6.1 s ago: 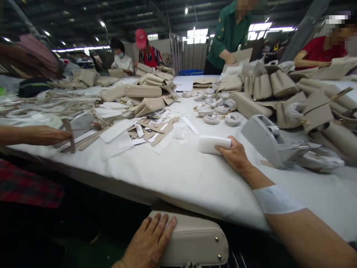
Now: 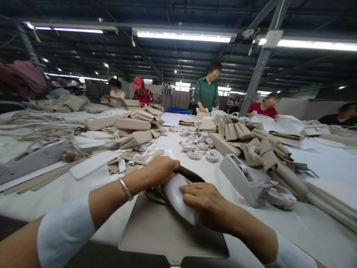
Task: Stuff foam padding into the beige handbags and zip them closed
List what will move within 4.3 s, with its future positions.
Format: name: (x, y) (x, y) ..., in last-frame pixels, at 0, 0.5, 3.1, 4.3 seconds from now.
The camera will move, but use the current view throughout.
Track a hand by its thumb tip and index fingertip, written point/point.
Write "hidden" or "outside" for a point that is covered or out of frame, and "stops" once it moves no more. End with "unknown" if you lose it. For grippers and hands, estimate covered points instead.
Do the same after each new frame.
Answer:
white foam padding: (181, 198) (178, 186) (174, 164) (171, 170)
beige handbag: (173, 216) (178, 209) (172, 190) (178, 182)
left hand: (173, 173)/(176, 172) (173, 175)/(174, 177) (167, 168)/(167, 169) (156, 167)/(157, 169)
right hand: (196, 205)/(188, 209) (189, 187)/(182, 183) (169, 170)/(178, 176) (179, 179)/(176, 180)

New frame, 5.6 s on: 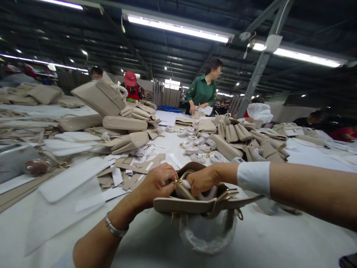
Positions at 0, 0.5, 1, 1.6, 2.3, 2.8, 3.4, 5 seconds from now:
white foam padding: hidden hidden hidden (183, 180) (190, 180) (196, 180) (217, 179) hidden
beige handbag: (200, 197) (199, 196) (198, 198) (196, 203) (198, 206) (196, 202) (211, 205) (200, 193)
left hand: (174, 183)/(175, 187) (172, 182)/(175, 187) (171, 182)/(172, 184) (169, 185)/(172, 178) (174, 183)/(175, 177) (175, 175)/(178, 174) (219, 181)/(212, 188) (205, 189)/(206, 190)

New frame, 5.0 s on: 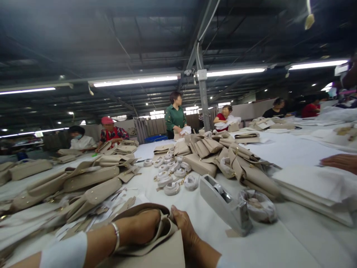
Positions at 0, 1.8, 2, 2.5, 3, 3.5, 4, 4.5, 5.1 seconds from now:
white foam padding: hidden (150, 220) (153, 217) (135, 228) (127, 237) hidden hidden hidden hidden
beige handbag: (150, 240) (141, 255) (143, 255) outside outside outside outside outside outside
left hand: (159, 231)/(164, 231) (144, 219)/(143, 221) (143, 220)/(143, 217) (127, 227)/(130, 220) (115, 250)/(119, 231) (128, 242)/(122, 238) (108, 257)/(115, 239) (113, 248)/(114, 241) (108, 252)/(110, 244)
right hand: (175, 202)/(171, 220) (171, 208)/(169, 227) (170, 208)/(169, 218) (143, 227)/(144, 223) (133, 234)/(138, 231) (142, 231)/(143, 229) (126, 243)/(126, 242) (128, 244)/(127, 247) (103, 241)/(112, 238)

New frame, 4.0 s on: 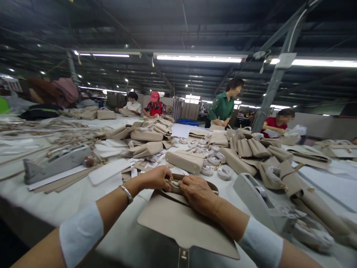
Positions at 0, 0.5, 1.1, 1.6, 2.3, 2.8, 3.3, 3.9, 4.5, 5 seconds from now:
white foam padding: hidden hidden hidden hidden (192, 193) (191, 200) hidden hidden hidden hidden
beige handbag: (187, 213) (181, 215) (178, 215) (178, 216) (181, 217) (175, 225) (177, 227) (179, 228) (185, 202) (184, 196)
left hand: (169, 191)/(171, 183) (174, 187)/(171, 183) (169, 188)/(170, 184) (170, 189)/(170, 184) (171, 190)/(172, 183) (170, 193)/(168, 190) (169, 192)/(167, 190) (169, 191)/(167, 189) (167, 177)/(169, 173) unknown
right hand: (183, 189)/(181, 188) (182, 190)/(180, 192) (167, 179)/(171, 181) (166, 184)/(167, 184) (171, 180)/(169, 181) (176, 189)/(173, 185) (200, 203)/(198, 196) (218, 212)/(222, 205) (206, 203)/(206, 202) (217, 242)/(217, 191)

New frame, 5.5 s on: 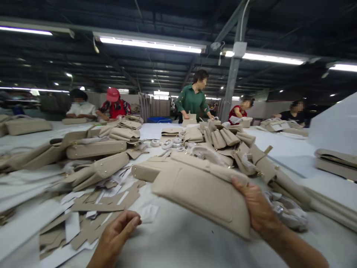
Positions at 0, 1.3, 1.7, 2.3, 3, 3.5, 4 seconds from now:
beige handbag: (204, 192) (254, 112) (257, 146) (257, 146) hidden hidden hidden
beige handbag: (148, 170) (148, 170) (148, 170) (151, 172) (158, 214) (163, 213) (166, 236)
right hand: (231, 176)/(226, 176) (248, 114)/(248, 111) (180, 153)/(184, 153) (169, 148)/(168, 147) (138, 257)/(121, 238) outside/(142, 244) outside/(152, 253)

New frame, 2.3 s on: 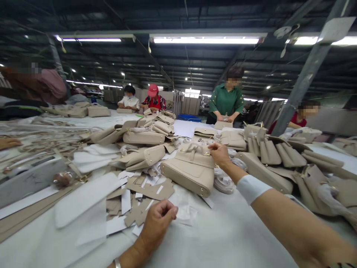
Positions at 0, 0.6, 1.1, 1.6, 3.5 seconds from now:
beige handbag: (190, 171) (214, 230) (218, 231) (219, 258) (223, 252)
left hand: (177, 209)/(173, 217) (187, 246)/(197, 228) unknown
right hand: (209, 151)/(207, 149) outside/(191, 250) outside/(206, 263) outside (266, 236)/(288, 246)

